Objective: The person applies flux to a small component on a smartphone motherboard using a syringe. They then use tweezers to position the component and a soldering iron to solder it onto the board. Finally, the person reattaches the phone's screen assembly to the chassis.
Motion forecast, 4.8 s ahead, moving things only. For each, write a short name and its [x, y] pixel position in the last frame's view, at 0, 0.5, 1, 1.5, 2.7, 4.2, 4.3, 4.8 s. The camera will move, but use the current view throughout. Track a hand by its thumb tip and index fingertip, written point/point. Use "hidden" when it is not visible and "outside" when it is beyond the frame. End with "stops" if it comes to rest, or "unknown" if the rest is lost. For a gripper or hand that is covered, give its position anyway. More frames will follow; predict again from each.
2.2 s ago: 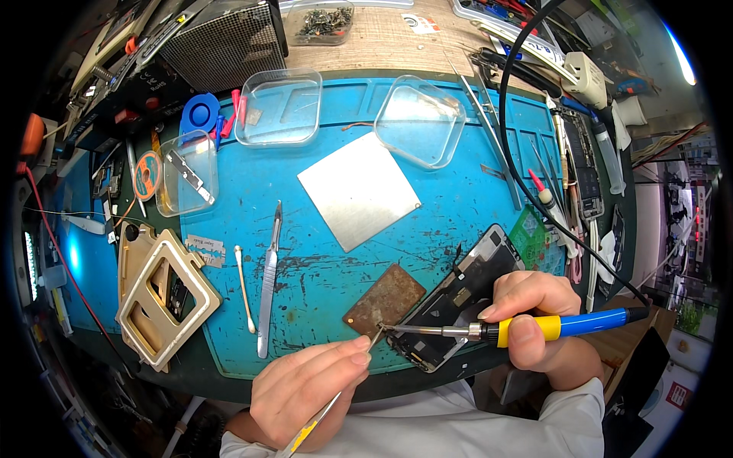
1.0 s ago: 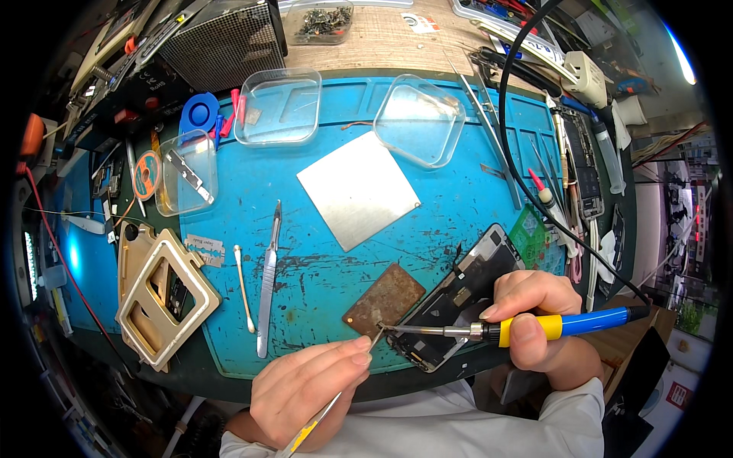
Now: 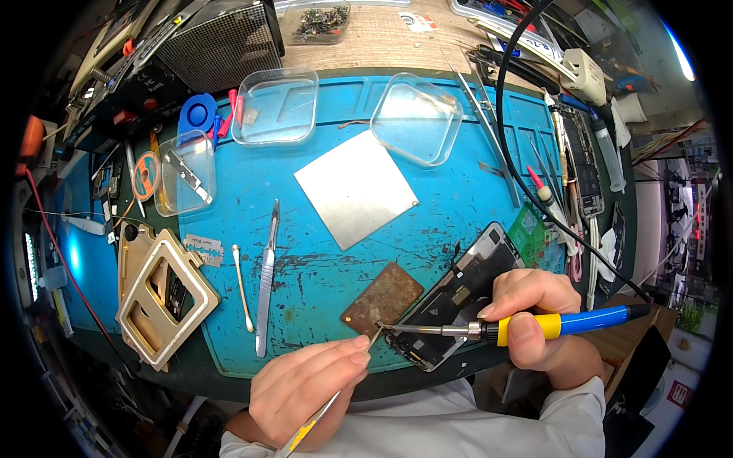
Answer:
metal tweezers with yellow label: [317, 416] [318, 417] [318, 417] [318, 418] [276, 434] [212, 334] [221, 323] [88, 283]
left hand: [354, 362]/[357, 354] [357, 363]/[360, 357] [354, 362]/[357, 355] [356, 364]/[359, 356] [299, 357]/[297, 357] [250, 326]/[228, 310] [249, 312]/[234, 308] [100, 295]/[90, 287]

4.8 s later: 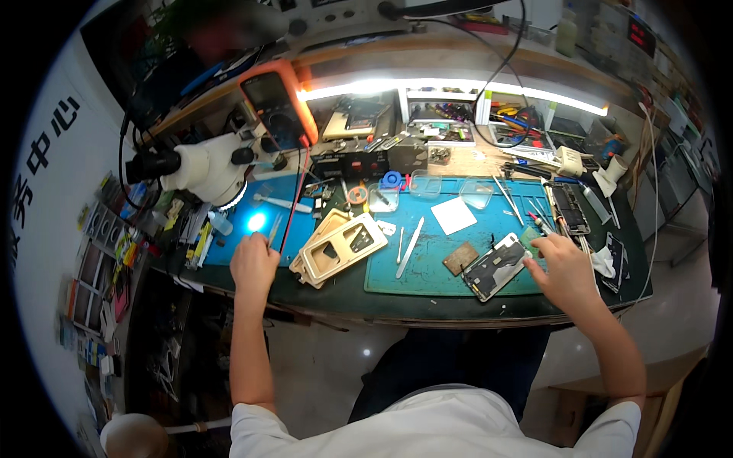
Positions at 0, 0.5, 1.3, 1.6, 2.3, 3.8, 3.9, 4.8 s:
phone screen assembly: [497, 267] [494, 266] [497, 294] [446, 327] [407, 319] [553, 257] [570, 245] [554, 233]
open phone chassis: [569, 208] [569, 208] [569, 208] [565, 209] [509, 294] [509, 282] [505, 282] [481, 264]
left hand: [267, 250]/[260, 243] [470, 294]/[466, 240] [488, 303]/[490, 285] [436, 337]/[438, 317] [394, 334]/[396, 308] [507, 316]/[506, 255] [494, 315]/[496, 251] outside
right hand: [527, 263]/[537, 249] [522, 257]/[531, 259] [528, 252]/[520, 255] [569, 222]/[585, 221] [526, 275]/[518, 271] [567, 259]/[557, 253] [584, 247]/[576, 239] [570, 230]/[561, 221]

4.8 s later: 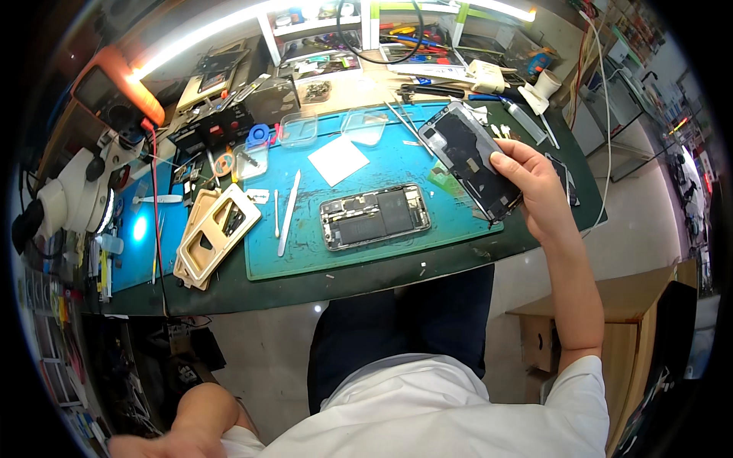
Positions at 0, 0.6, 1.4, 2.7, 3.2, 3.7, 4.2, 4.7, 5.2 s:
phone screen assembly: [473, 160] [415, 159] [359, 176] stops
right hand: [494, 154]/[480, 144] [431, 170]/[420, 141] [388, 169]/[372, 152] [380, 170]/[362, 152] [380, 170]/[362, 152] [380, 172]/[363, 152] [379, 175]/[366, 151] [379, 175]/[367, 153] [380, 173]/[371, 155]

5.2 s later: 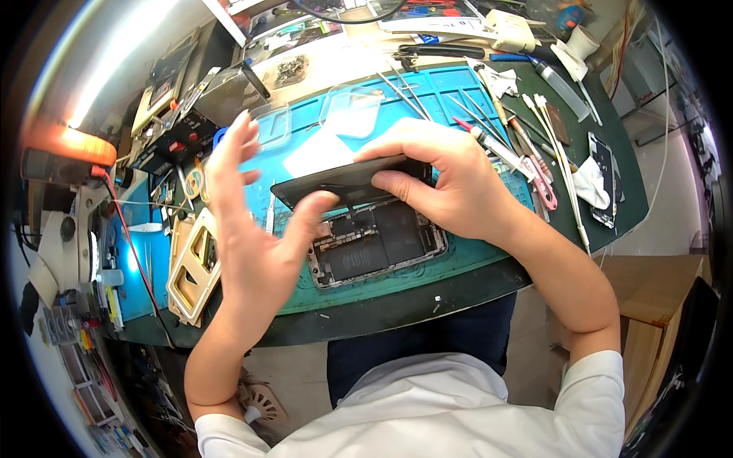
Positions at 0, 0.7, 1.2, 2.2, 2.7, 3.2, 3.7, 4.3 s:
phone screen assembly: [349, 183] [361, 183] stops
left hand: [319, 198]/[256, 124] [359, 215]/[326, 165] [360, 223]/[326, 164] [361, 219]/[329, 163] [356, 216]/[329, 164] [349, 212]/[325, 167] [365, 230]/[322, 164] [358, 228]/[329, 169]
right hand: [381, 182]/[365, 159] [412, 201]/[389, 177] [411, 253]/[389, 237] [414, 250]/[390, 234] [416, 254]/[387, 237] stops

